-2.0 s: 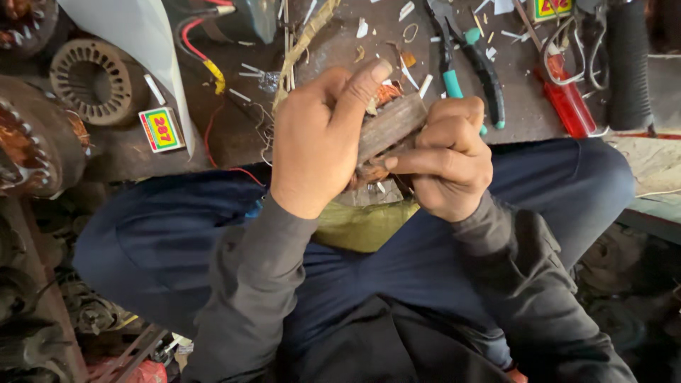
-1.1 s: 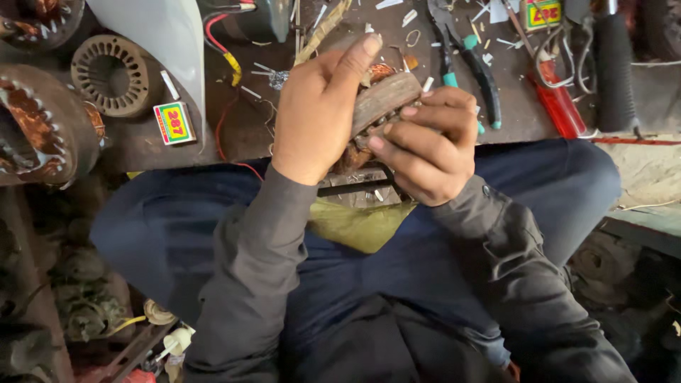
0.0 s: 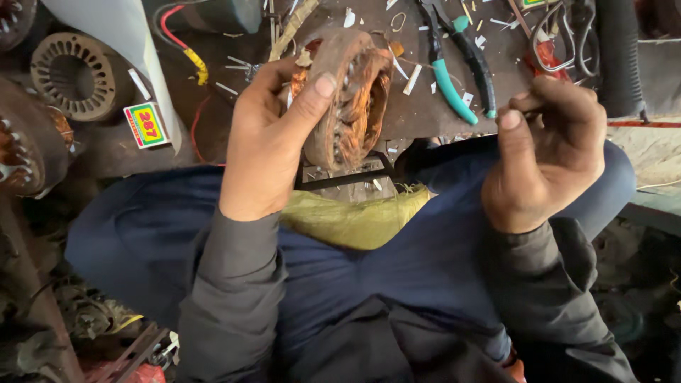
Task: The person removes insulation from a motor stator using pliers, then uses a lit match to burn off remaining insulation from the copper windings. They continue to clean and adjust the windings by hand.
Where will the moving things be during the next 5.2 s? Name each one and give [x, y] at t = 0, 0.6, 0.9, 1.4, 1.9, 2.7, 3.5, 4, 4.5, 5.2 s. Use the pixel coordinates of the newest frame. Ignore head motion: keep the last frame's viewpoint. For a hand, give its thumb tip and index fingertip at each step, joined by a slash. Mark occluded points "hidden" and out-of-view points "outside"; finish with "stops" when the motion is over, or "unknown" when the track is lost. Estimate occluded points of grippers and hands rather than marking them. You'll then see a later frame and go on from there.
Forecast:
left hand: [324, 85]/[322, 63] [298, 73]/[317, 56] [283, 73]/[309, 63] [296, 71]/[319, 68] [301, 78]/[314, 94] [262, 64]/[275, 66] [264, 63]/[279, 69] [250, 60]/[301, 66] [277, 57]/[303, 71] [281, 55]/[296, 62]
right hand: [508, 109]/[540, 91] [392, 168]/[408, 124] [347, 166]/[357, 129] [359, 150]/[363, 130] [352, 166]/[360, 159] [410, 132]/[427, 107] [367, 101]/[373, 87] [425, 106]/[408, 98] [421, 119]/[418, 107] [420, 119]/[416, 93]

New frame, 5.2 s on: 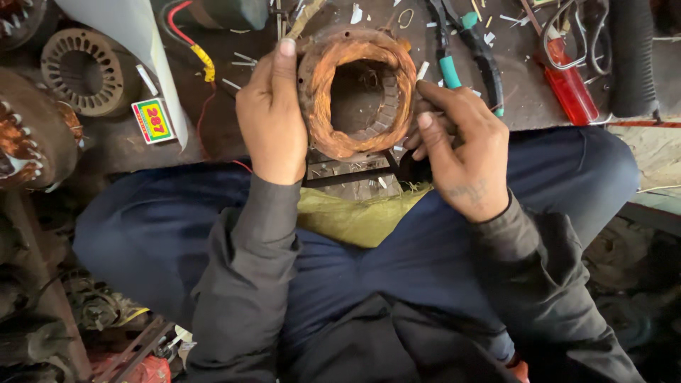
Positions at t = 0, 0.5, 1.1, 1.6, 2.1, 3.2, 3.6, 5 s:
round motor stator with copper windings: [358, 94] [344, 90] [360, 71] stops
left hand: [285, 47]/[300, 55] [267, 64]/[269, 46] [357, 152]/[347, 81] [356, 134]/[346, 110] [306, 98]/[287, 65] [299, 89]/[298, 79] [338, 73]/[297, 4] outside
right hand: [424, 113]/[421, 87] [324, 188]/[339, 130] [365, 149]/[372, 100] [364, 129]/[374, 109] [521, 57]/[492, 46] [449, 97]/[445, 87] [454, 105]/[448, 92] [448, 66]/[457, 43]

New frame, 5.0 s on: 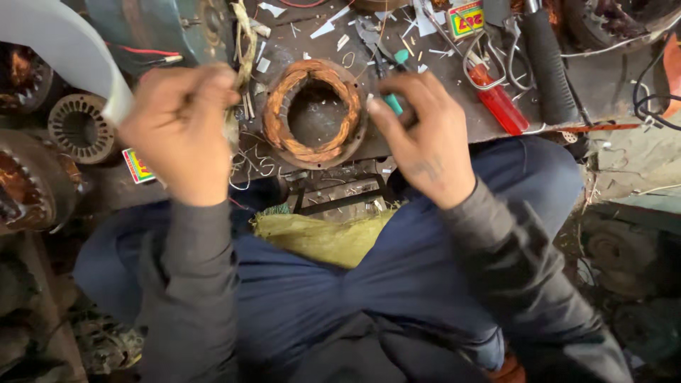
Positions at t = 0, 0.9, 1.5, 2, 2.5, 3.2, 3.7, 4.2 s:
round motor stator with copper windings: [314, 114] [314, 114] [314, 114] [314, 114] [314, 114] [333, 115] [327, 118] [327, 118]
left hand: [221, 69]/[215, 72] [260, 89]/[255, 90] [222, 86]/[224, 89] [356, 159]/[309, 113] [344, 161]/[334, 133] [265, 148]/[292, 118] [64, 184]/[32, 178] [148, 169]/[112, 151]
right hand: [373, 106]/[381, 87] [384, 1]/[380, 15] outside [363, 33]/[362, 32] outside/[426, 4] [470, 25]/[462, 13] outside outside

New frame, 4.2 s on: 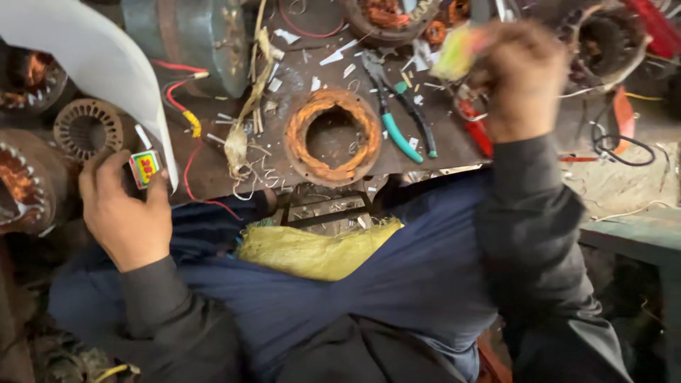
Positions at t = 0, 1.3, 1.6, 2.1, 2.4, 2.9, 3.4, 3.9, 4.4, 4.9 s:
round motor stator with copper windings: [333, 136] [350, 147] [343, 132] stops
colourful 287 matchbox: [458, 51] [409, 219] [397, 208] [467, 189] [415, 219] [392, 220] [396, 257] [400, 310] [397, 250] [399, 243]
left hand: [160, 178]/[128, 159] [350, 203]/[335, 175] [313, 181]/[317, 147] [349, 189]/[338, 163] [331, 191]/[295, 168] [308, 185]/[302, 182] [253, 256]/[243, 256] [326, 180]/[344, 193] [329, 188]/[350, 197] [363, 243]/[372, 245]
right hand: [488, 42]/[484, 34] [414, 198]/[400, 196] [382, 228]/[391, 186] [490, 180]/[480, 166] [408, 217]/[407, 200] [380, 220]/[380, 203] [355, 189]/[355, 176] [375, 294]/[380, 286] [384, 238]/[380, 231] [374, 254]/[384, 217]

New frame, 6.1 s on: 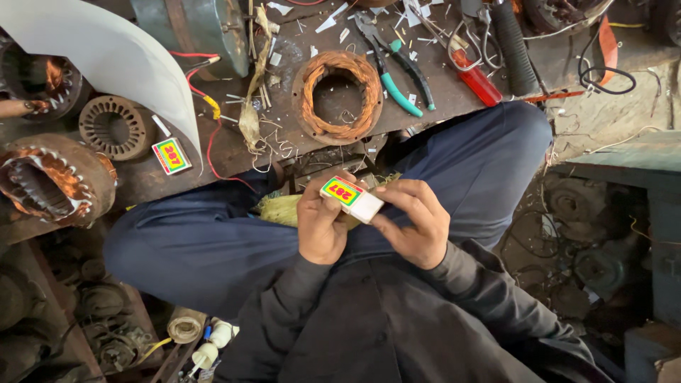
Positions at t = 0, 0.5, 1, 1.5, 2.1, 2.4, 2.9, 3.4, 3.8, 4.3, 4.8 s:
colourful 287 matchbox: [347, 196] [343, 184] [348, 194] [342, 192] [355, 201] [356, 205] [278, 166] [263, 111] [259, 106] stops
wooden matchstick: hidden hidden hidden [368, 211] [379, 189] [374, 173] [367, 149] [354, 144] [352, 145] stops
left hand: [334, 200]/[338, 186] [344, 189]/[337, 191] [352, 196]/[336, 200] [350, 206]/[333, 173] [352, 217]/[348, 187] [356, 226]/[350, 195] [292, 180]/[273, 157] [283, 131]/[264, 98] [279, 136]/[261, 108] [280, 138]/[267, 114] [281, 140]/[270, 116]
right hand: [367, 213]/[382, 189] [394, 183]/[393, 171] [366, 205]/[371, 202] [374, 217]/[377, 211] [395, 203]/[395, 200] [399, 253]/[401, 255] [379, 144]/[380, 136] [356, 144]/[355, 134] [360, 145]/[359, 133] [359, 146]/[358, 137] [360, 150]/[361, 141]

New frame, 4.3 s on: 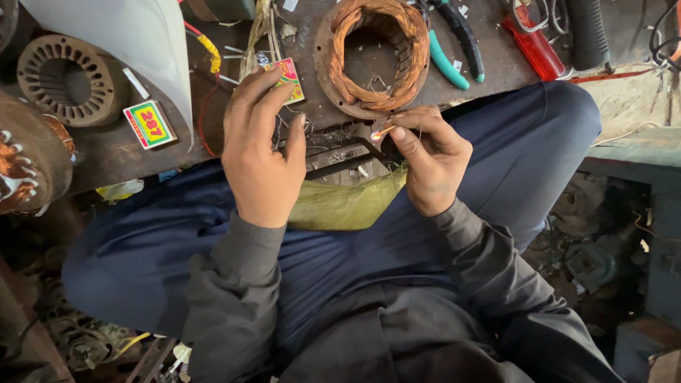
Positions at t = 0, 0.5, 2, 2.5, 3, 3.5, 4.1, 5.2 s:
wooden matchstick: [384, 132] [382, 135] [457, 81] [458, 47] [463, 51] [481, 47] [370, 147] [346, 118]
left hand: [300, 118]/[289, 86] [301, 120]/[292, 88] [306, 121]/[298, 91] [308, 121]/[300, 93] [309, 122]/[302, 94] [308, 125]/[300, 95] [306, 122]/[297, 82] [305, 128]/[300, 86]
right hand: [394, 133]/[395, 122] [395, 138]/[397, 127] [475, 88]/[476, 78] [475, 53]/[477, 42] [480, 57]/[484, 45] [496, 59]/[501, 50] [385, 153]/[387, 139] [361, 125]/[364, 108]

